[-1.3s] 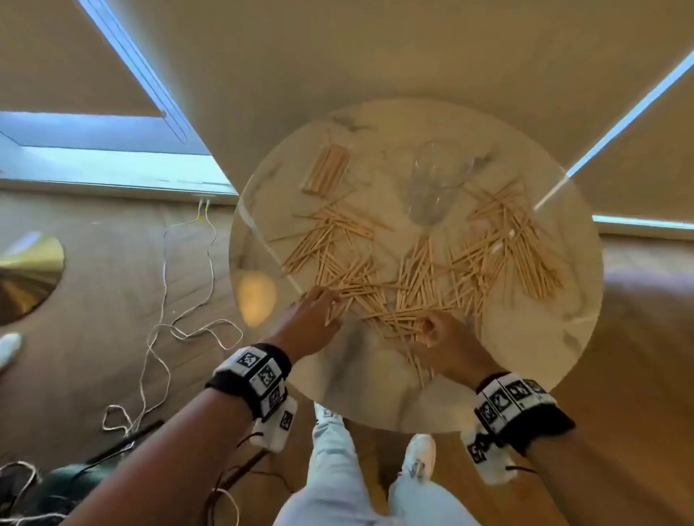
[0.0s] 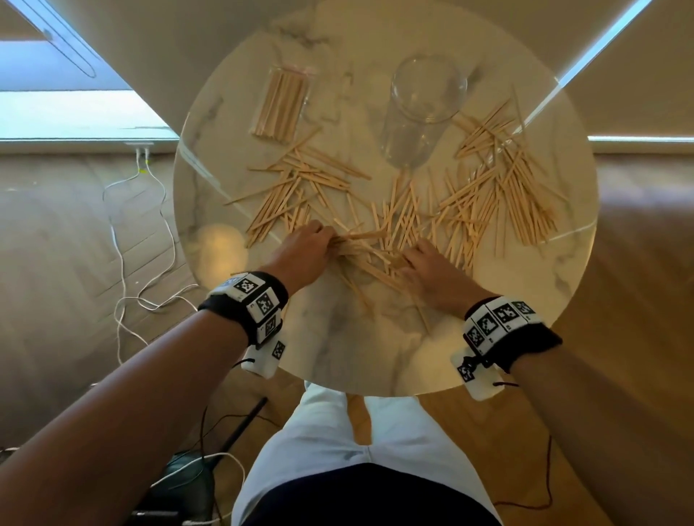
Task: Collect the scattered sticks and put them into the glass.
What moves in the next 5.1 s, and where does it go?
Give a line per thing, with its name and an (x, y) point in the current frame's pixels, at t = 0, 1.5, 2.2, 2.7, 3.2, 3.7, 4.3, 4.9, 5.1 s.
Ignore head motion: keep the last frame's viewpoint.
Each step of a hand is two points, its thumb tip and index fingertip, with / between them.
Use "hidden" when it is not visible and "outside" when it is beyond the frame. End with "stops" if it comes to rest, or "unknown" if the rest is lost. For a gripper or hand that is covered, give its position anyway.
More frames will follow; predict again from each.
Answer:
bundle of wooden sticks: (363, 252) (373, 222) (372, 205) (379, 197) (391, 187) (420, 187) (410, 199) stops
left hand: (333, 248)/(330, 242) (332, 226)/(325, 232) (328, 213)/(331, 211) (334, 202)/(336, 203) (348, 197)/(353, 203) (410, 188)/(411, 199) (402, 201)/(406, 197) (395, 207)/(399, 195) (394, 200)/(391, 193)
right hand: (401, 267)/(400, 268) (435, 211)/(438, 216) (431, 198)/(438, 206) (422, 197)/(427, 211) (466, 182)/(455, 188) (431, 195)/(433, 197) (415, 179)/(407, 194) (436, 175)/(422, 190) (452, 175)/(438, 186)

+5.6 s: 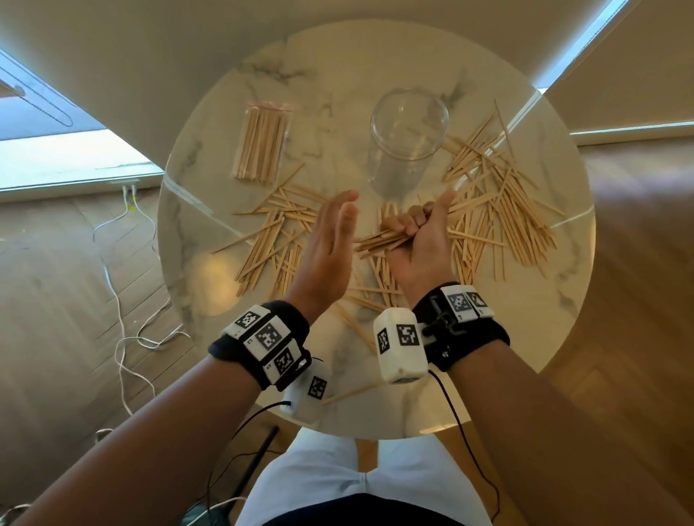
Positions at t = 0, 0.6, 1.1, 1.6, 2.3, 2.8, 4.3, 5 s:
bundle of wooden sticks: (410, 229) (385, 262) (377, 291) (392, 248) (385, 265) (390, 291) (393, 220) (416, 116)
left hand: (345, 206)/(357, 195) (344, 193)/(346, 174) (371, 216)/(389, 219) (299, 197)/(338, 179) (335, 227)/(354, 200) (378, 238)/(394, 225) (371, 263)/(364, 275) (412, 172)/(365, 104)
right hand: (450, 191)/(426, 213) (360, 259)/(378, 276) (344, 275)/(355, 292) (374, 201)/(395, 225) (365, 234)/(381, 255) (346, 273)/(363, 283) (382, 224)/(380, 227) (408, 98)/(416, 112)

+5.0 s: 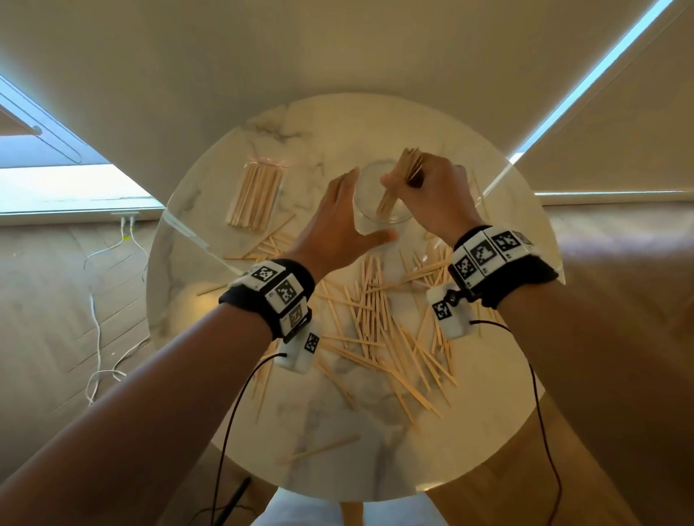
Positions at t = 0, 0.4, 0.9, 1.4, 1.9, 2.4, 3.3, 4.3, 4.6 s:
bundle of wooden sticks: (398, 182) (379, 195) (380, 208) stops
bundle of wooden sticks: (396, 358) (396, 358) (396, 358) (368, 356) (377, 355) (380, 343) (389, 338) (399, 345) (409, 346)
left hand: (391, 235)/(351, 172) (388, 230)/(360, 180) (359, 246)/(339, 205) (332, 396)/(343, 344) (324, 448)/(349, 368) (334, 353)/(340, 333) (343, 361)/(349, 338) (349, 370)/(354, 357) (356, 376)/(365, 354)
right hand: (387, 172)/(395, 183) (372, 195)/(381, 194) (409, 199)/(403, 196) (379, 387)/(406, 353) (398, 378)/(425, 350) (400, 362)/(407, 352) (392, 354)/(411, 346) (391, 351)/(410, 350) (402, 344)/(415, 355)

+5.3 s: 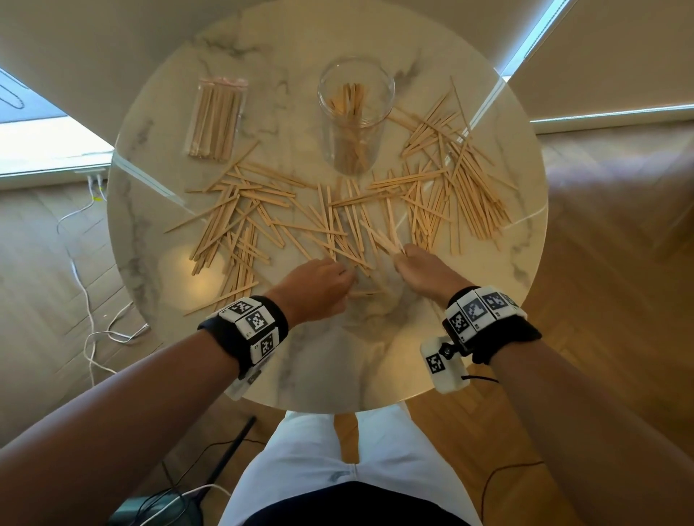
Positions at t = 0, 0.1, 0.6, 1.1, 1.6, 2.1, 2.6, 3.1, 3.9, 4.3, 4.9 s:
bundle of wooden sticks: (397, 258) (397, 260) (402, 257) (409, 254) (343, 231) (332, 238) (343, 243) (394, 243) (392, 247) (418, 228) (382, 238)
left hand: (339, 296)/(339, 291) (336, 292)/(340, 289) (351, 298)/(348, 285) (343, 253)/(341, 252) (332, 215)/(320, 198) (303, 181)/(307, 180) (320, 178)/(338, 190) (317, 256)/(342, 235) (323, 246)/(331, 237) (323, 229)/(329, 222) (300, 258)/(308, 253)
right hand: (397, 256)/(395, 264) (389, 254)/(390, 267) (395, 254)/(402, 279) (401, 245)/(400, 271) (342, 225)/(339, 252) (319, 232)/(325, 260) (319, 239)/(331, 252) (369, 232)/(376, 244) (368, 236)/(375, 247) (398, 202)/(407, 219) (364, 246)/(364, 244)

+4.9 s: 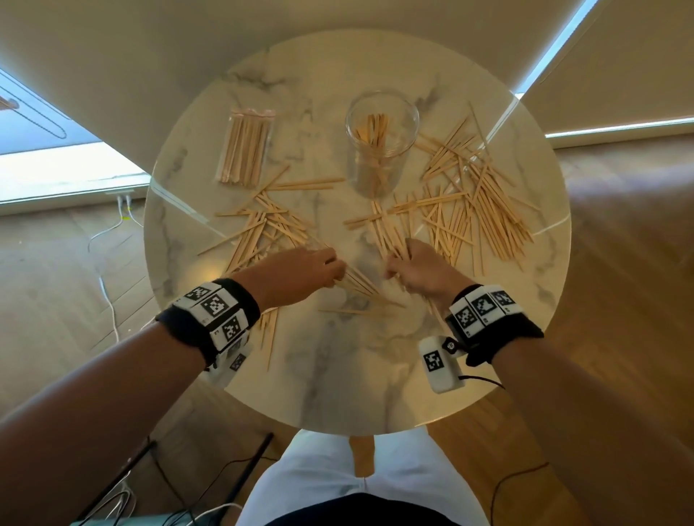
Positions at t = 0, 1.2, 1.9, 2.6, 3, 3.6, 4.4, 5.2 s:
bundle of wooden sticks: (406, 260) (408, 255) (377, 261) (390, 272) (378, 291) (395, 256) (392, 247) (379, 263)
left hand: (326, 280)/(334, 275) (345, 265)/(342, 270) (374, 226)/(366, 241) (345, 173)/(354, 161) (378, 205)/(389, 235) (334, 199)/(349, 193) (334, 233)/(376, 241) (323, 208)/(344, 190)
right hand: (388, 268)/(388, 266) (407, 216)/(398, 236) (382, 222)/(355, 256) (370, 243)/(368, 258) (341, 283)/(351, 286) (381, 206)/(385, 226) (402, 200)/(397, 226) (353, 240)/(367, 261)

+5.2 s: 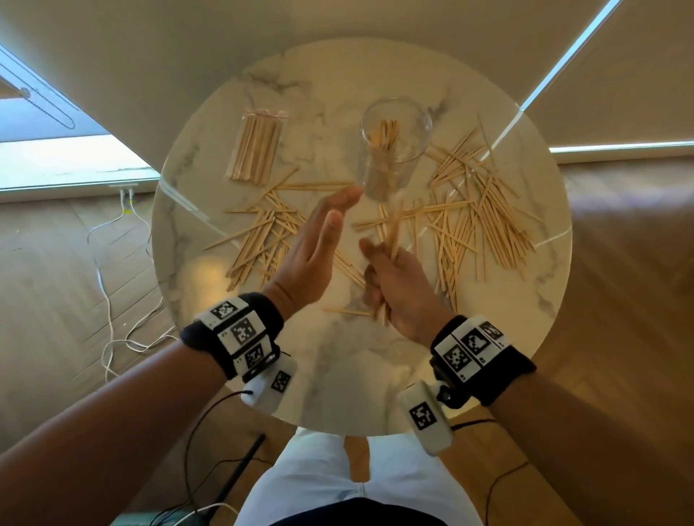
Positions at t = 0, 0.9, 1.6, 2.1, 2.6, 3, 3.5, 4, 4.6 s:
bundle of wooden sticks: (388, 265) (401, 253) (378, 295) (385, 278) (391, 249) (370, 235) (401, 163) (417, 108) (394, 135)
left hand: (339, 207)/(358, 191) (388, 322)/(365, 211) (368, 248)/(375, 218) (394, 337)/(376, 226) (383, 307)/(369, 267) (355, 270)/(349, 287) (373, 204)/(371, 205) (412, 176)/(366, 97) (405, 169)/(367, 107)
right hand: (364, 241)/(376, 262) (390, 212)/(391, 231) (349, 267)/(351, 285) (363, 257)/(364, 265) (382, 216)/(381, 233) (357, 217)/(358, 230) (392, 159)/(389, 156) (412, 102)/(415, 106) (401, 123)/(404, 91)

